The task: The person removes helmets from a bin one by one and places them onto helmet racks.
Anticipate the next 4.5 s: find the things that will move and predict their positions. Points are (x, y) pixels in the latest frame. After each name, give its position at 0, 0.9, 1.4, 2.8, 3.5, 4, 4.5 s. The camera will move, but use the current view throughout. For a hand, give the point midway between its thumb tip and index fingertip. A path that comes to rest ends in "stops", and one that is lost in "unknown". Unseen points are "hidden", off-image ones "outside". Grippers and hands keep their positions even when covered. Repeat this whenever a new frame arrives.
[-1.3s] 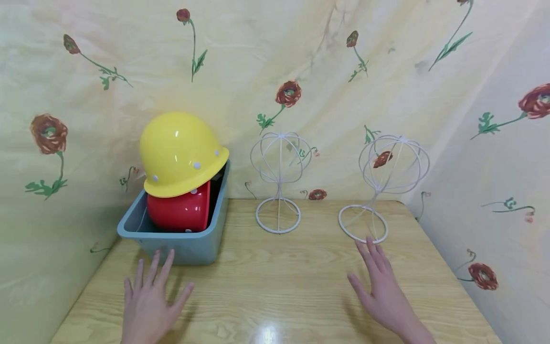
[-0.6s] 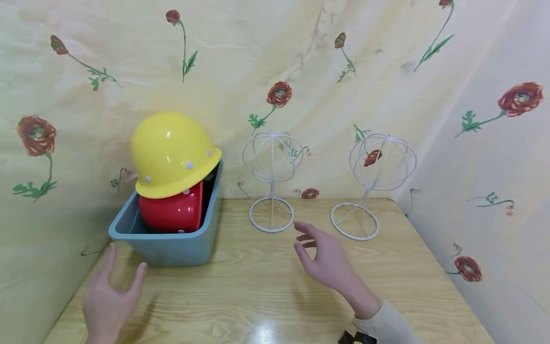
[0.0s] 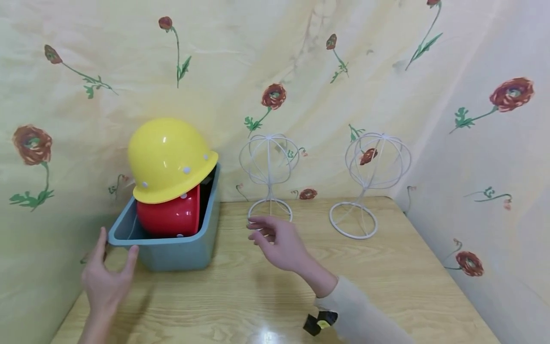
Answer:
yellow hard hat: (170, 161) (170, 161) (170, 161) (169, 160) (168, 154) stops
left hand: (128, 235) (136, 221) stops
right hand: (259, 227) (202, 210) (184, 209) (174, 192) unknown

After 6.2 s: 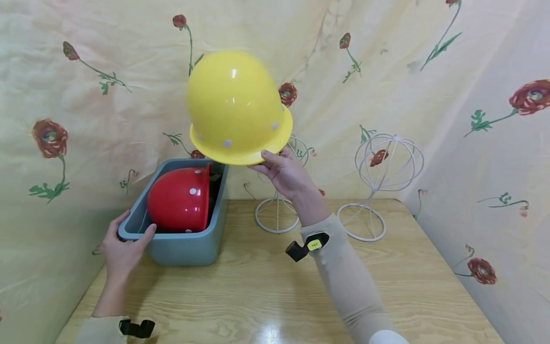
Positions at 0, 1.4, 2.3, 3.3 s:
yellow hard hat: (238, 109) (305, 93) (339, 93) (374, 97)
right hand: (266, 144) (330, 131) (362, 131) (395, 137)

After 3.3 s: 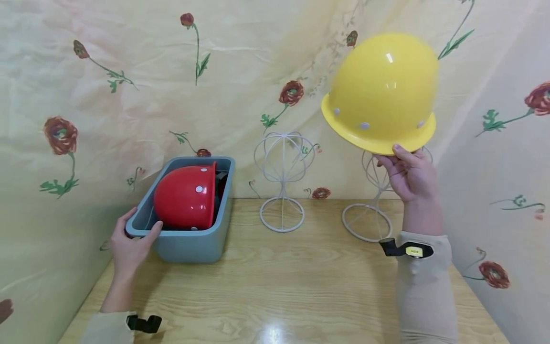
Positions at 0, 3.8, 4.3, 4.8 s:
yellow hard hat: (382, 96) hidden hidden (403, 150)

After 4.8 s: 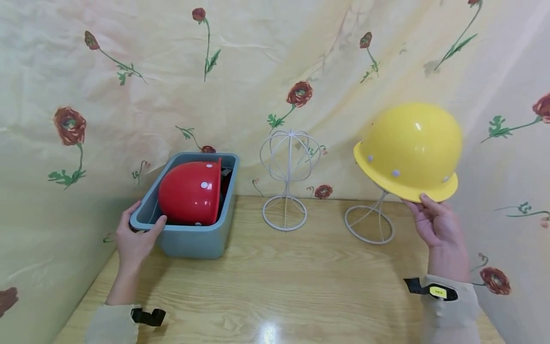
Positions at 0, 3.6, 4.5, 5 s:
right hand: (431, 185) (421, 194) (358, 208) (314, 214)

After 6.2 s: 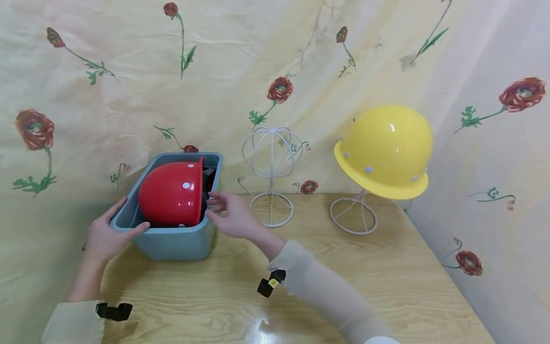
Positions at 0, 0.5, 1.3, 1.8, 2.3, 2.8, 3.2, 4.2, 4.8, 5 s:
red hard hat: (172, 194) (172, 194) (171, 194) (171, 193) (171, 190) (173, 183) (179, 169) (193, 136) (219, 115) (227, 110)
right hand: (215, 203) (203, 204) (200, 208) (199, 202) (204, 194) (209, 188) (216, 178) (237, 157) (261, 145) (267, 142)

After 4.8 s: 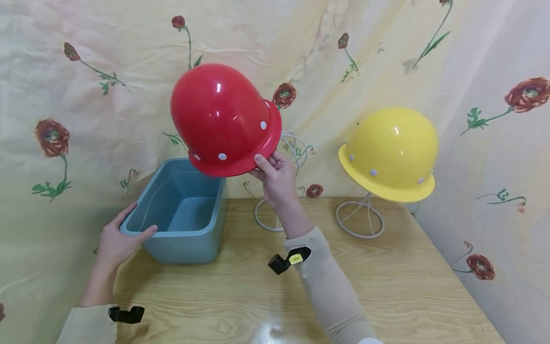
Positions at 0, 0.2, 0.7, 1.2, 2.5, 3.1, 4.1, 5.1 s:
red hard hat: (224, 120) (232, 115) (257, 102) (278, 97) (285, 109) (281, 115) (279, 122) (279, 131)
right hand: (265, 149) (271, 146) (288, 141) (303, 143) (306, 150) (302, 155) (300, 160) (300, 166)

